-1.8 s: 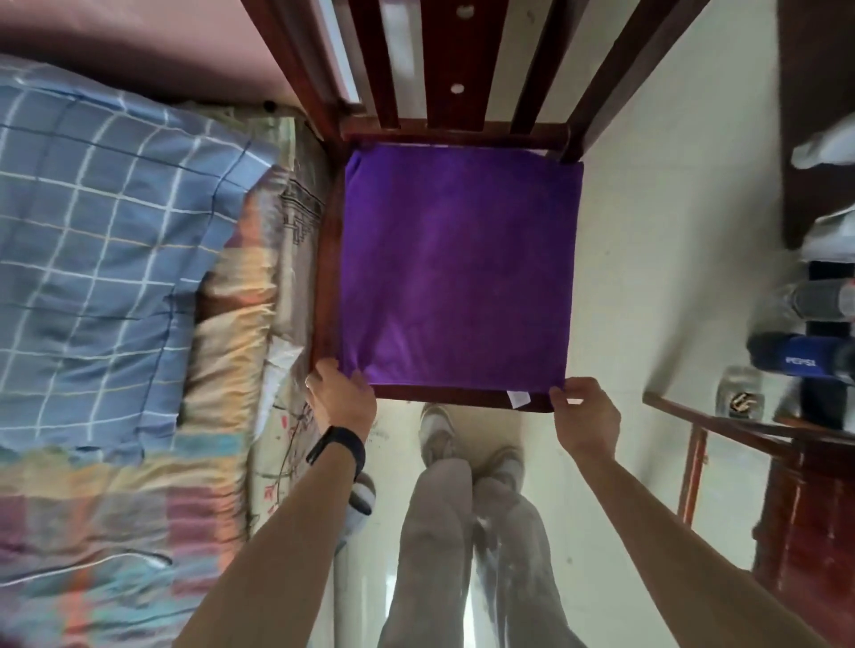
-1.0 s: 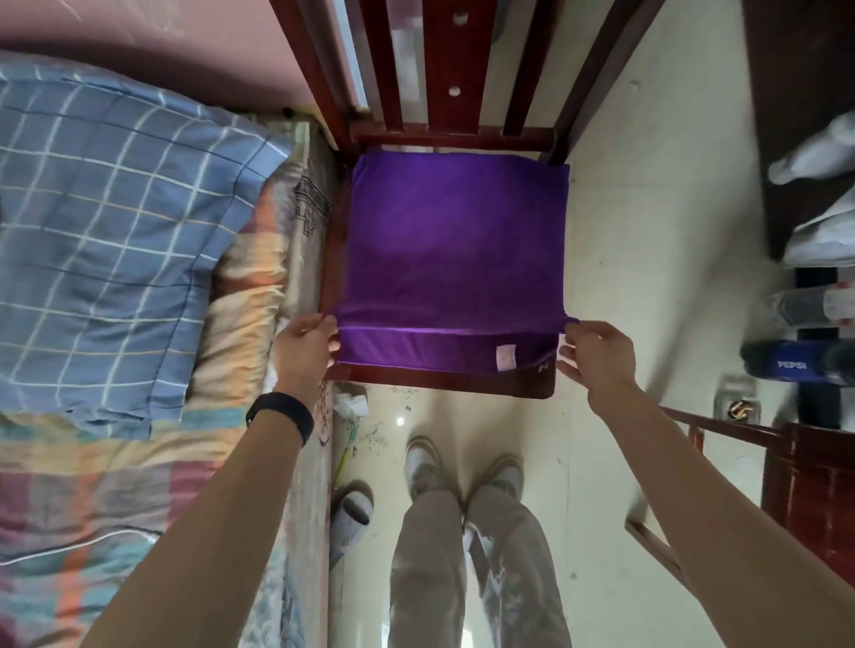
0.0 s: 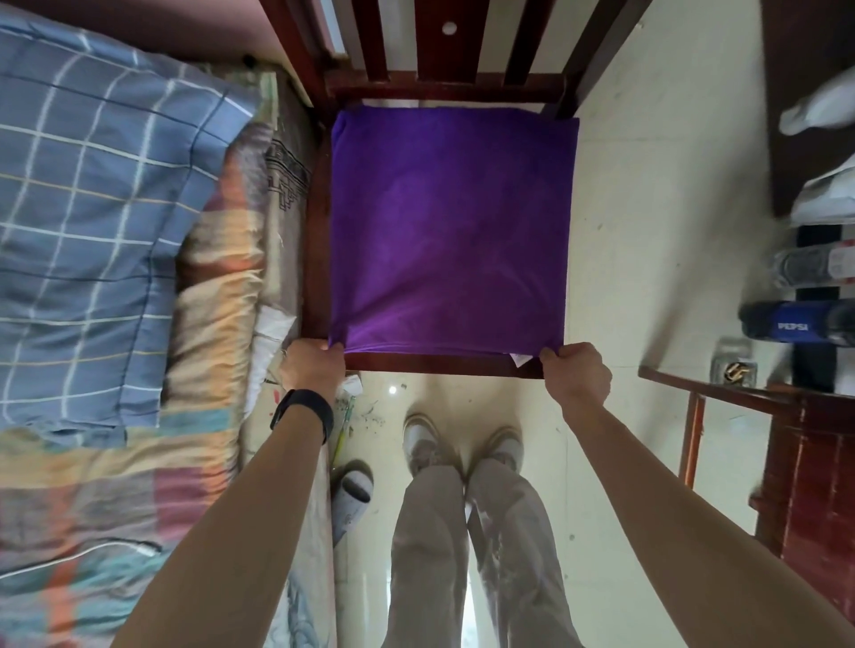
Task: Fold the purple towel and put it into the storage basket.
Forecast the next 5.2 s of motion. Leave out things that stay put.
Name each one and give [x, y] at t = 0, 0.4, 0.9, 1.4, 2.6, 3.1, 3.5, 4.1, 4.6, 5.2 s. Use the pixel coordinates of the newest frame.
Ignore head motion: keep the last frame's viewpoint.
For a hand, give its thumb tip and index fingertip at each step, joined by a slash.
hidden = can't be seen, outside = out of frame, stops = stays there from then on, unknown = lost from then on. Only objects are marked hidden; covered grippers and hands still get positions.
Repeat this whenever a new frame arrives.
purple towel: [452, 230] [453, 230] [464, 269] [515, 488] [455, 314] [458, 324] [453, 296] [452, 288] stops
left hand: [339, 342]/[333, 346] [337, 341]/[335, 354] [322, 368]/[320, 379] [208, 406]/[201, 439] [330, 447]/[320, 450] [318, 412]/[327, 396] [329, 253]/[319, 267] [335, 228]/[327, 241] [336, 222]/[329, 231] [405, 289]/[383, 247]
right hand: [549, 352]/[550, 367] [561, 349]/[570, 354] [637, 369]/[643, 376] outside [589, 442]/[596, 446] [611, 406]/[605, 380] [592, 260]/[588, 256] [572, 225]/[569, 226] [567, 229]/[565, 226] [492, 260]/[512, 223]

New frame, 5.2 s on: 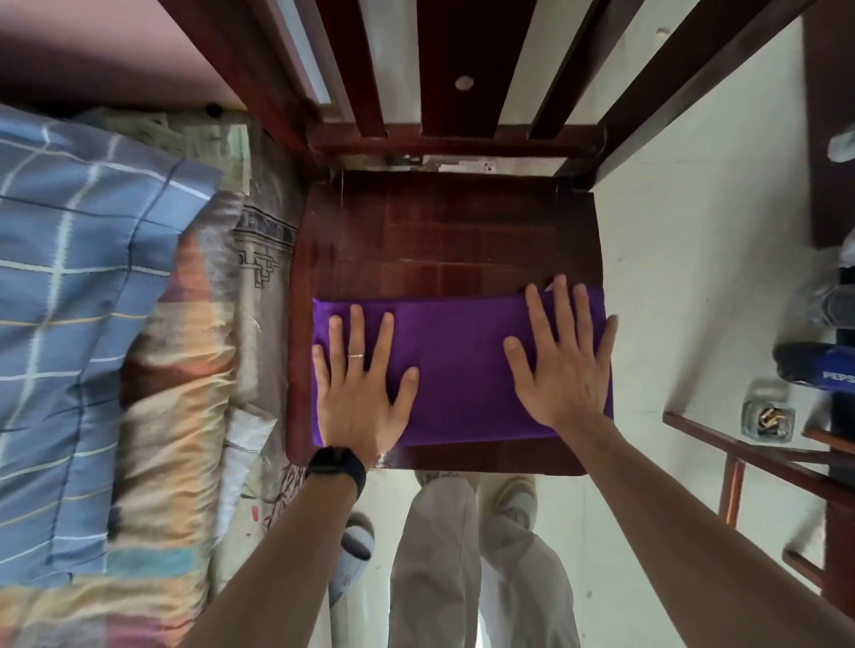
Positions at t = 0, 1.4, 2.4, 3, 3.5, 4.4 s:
purple towel: [458, 369] [469, 405] [475, 429] [466, 406] [461, 407] [470, 401]
left hand: [407, 370]/[381, 320] [447, 539]/[445, 536] [409, 403]/[400, 415] [402, 352]/[391, 371] [419, 451]/[414, 456] [438, 402]/[424, 351]
right hand: [511, 338]/[534, 291] [554, 503]/[555, 512] [536, 375]/[547, 387] [534, 344]/[540, 349] [473, 401]/[482, 353] [488, 373]/[506, 324]

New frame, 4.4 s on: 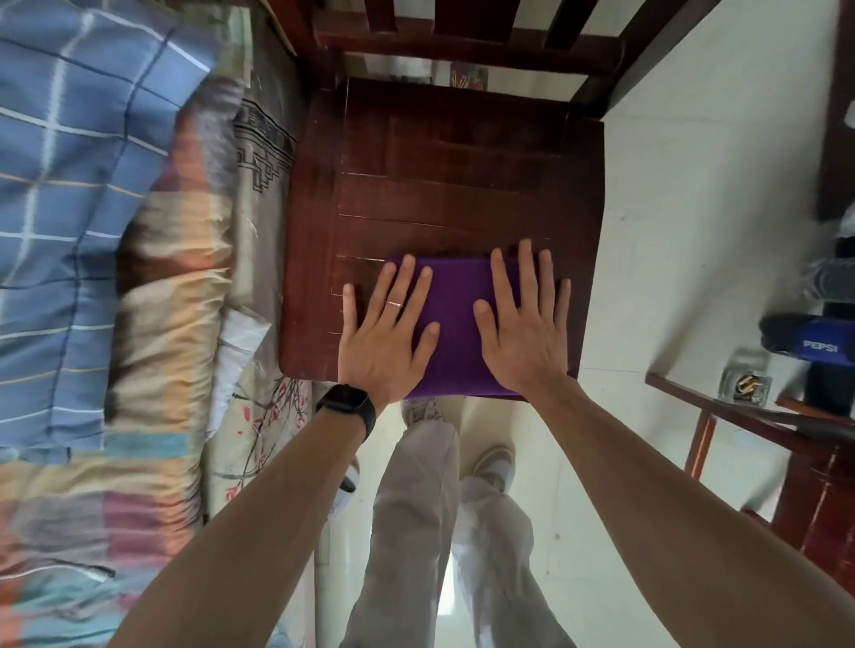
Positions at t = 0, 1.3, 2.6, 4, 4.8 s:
purple towel: [461, 325] [706, 423] hidden outside outside
left hand: [430, 324]/[420, 273] [616, 380]/[628, 336] unknown
right hand: [481, 299]/[503, 252] outside unknown

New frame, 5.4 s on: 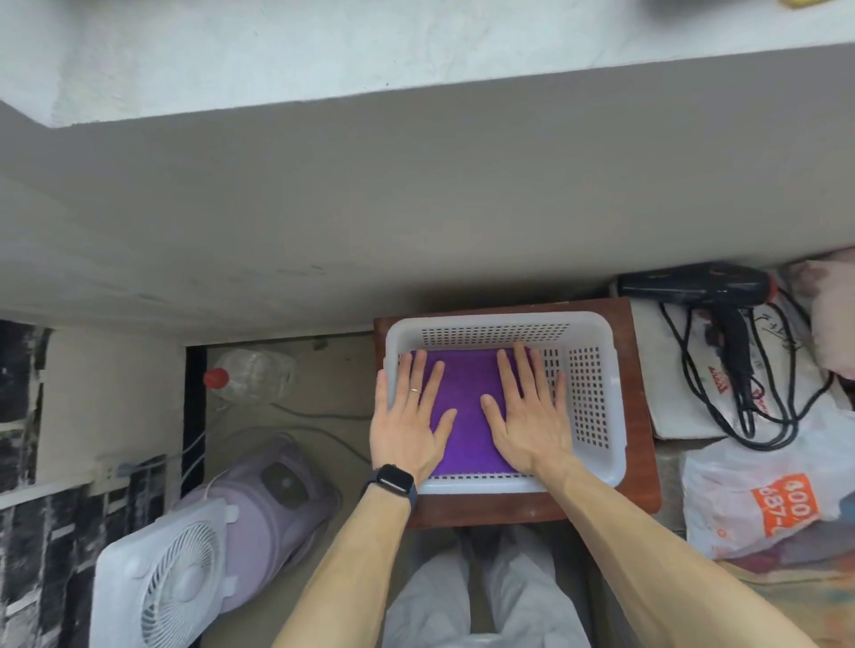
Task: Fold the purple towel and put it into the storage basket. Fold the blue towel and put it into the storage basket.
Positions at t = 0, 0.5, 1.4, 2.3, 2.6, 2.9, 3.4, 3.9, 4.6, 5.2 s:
left hand: [452, 407]/[432, 364] [326, 459]/[307, 412] unknown
right hand: [488, 394]/[505, 353] [389, 450]/[381, 404] unknown

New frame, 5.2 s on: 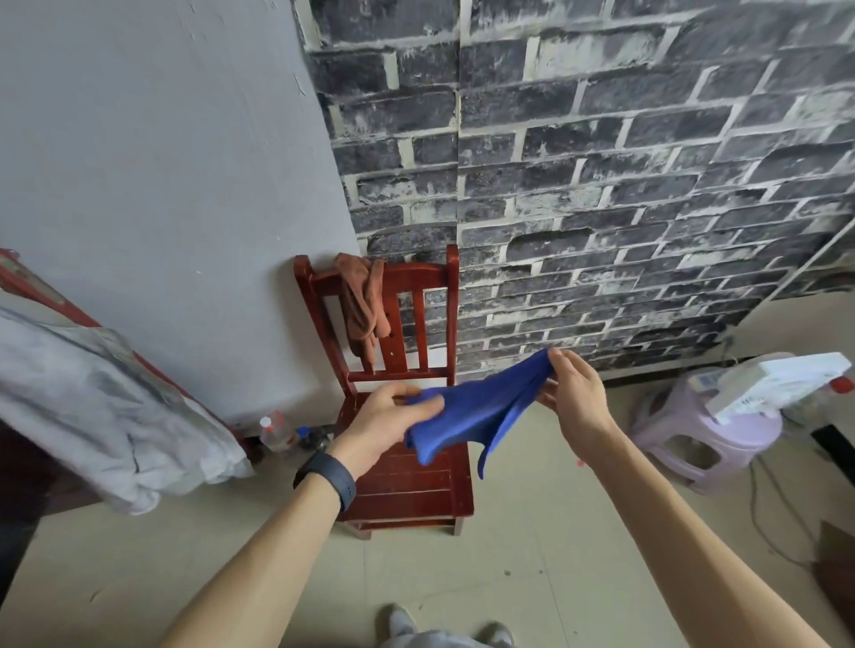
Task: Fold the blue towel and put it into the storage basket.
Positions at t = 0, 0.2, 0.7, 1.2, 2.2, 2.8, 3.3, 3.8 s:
blue towel: [481, 409] [473, 435] [459, 431] [438, 441] [421, 462] [393, 475] [405, 464] [403, 449]
left hand: [439, 393]/[431, 394] [427, 405]/[422, 405] [389, 420]/[390, 424] [348, 422]/[345, 425] [315, 458]/[319, 449] [314, 437]/[307, 441] [340, 412]/[337, 412] [341, 503]/[332, 503]
right hand: [551, 355]/[536, 368] [546, 345]/[539, 374] [556, 343]/[558, 369] [554, 375]/[551, 386] [533, 439]/[517, 424] [481, 420]/[473, 419] [455, 403]/[453, 396] [452, 493]/[468, 490]

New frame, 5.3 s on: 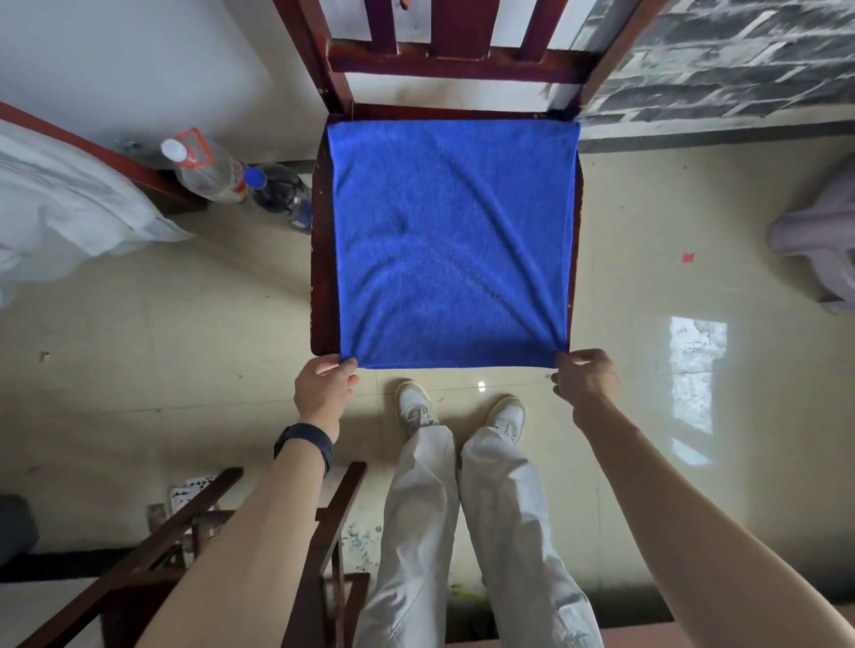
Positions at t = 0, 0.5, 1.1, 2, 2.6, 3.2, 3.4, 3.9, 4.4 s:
blue towel: [453, 243] [453, 244] [454, 249] [494, 208] [460, 260] [453, 298] [452, 281] [451, 263] [452, 266]
left hand: [351, 359]/[346, 359] [350, 360]/[347, 360] [328, 363]/[314, 354] [73, 56]/[46, 12] [311, 350]/[311, 335] [324, 420]/[332, 390] [316, 359]/[317, 346] [331, 209]/[331, 212] [333, 207]/[332, 211]
right hand: [558, 354]/[565, 361] [555, 362]/[556, 369] [592, 362]/[603, 361] outside [635, 351]/[642, 352] [600, 385]/[602, 363] [600, 343]/[598, 326] [584, 209]/[579, 214] [573, 201]/[572, 203]

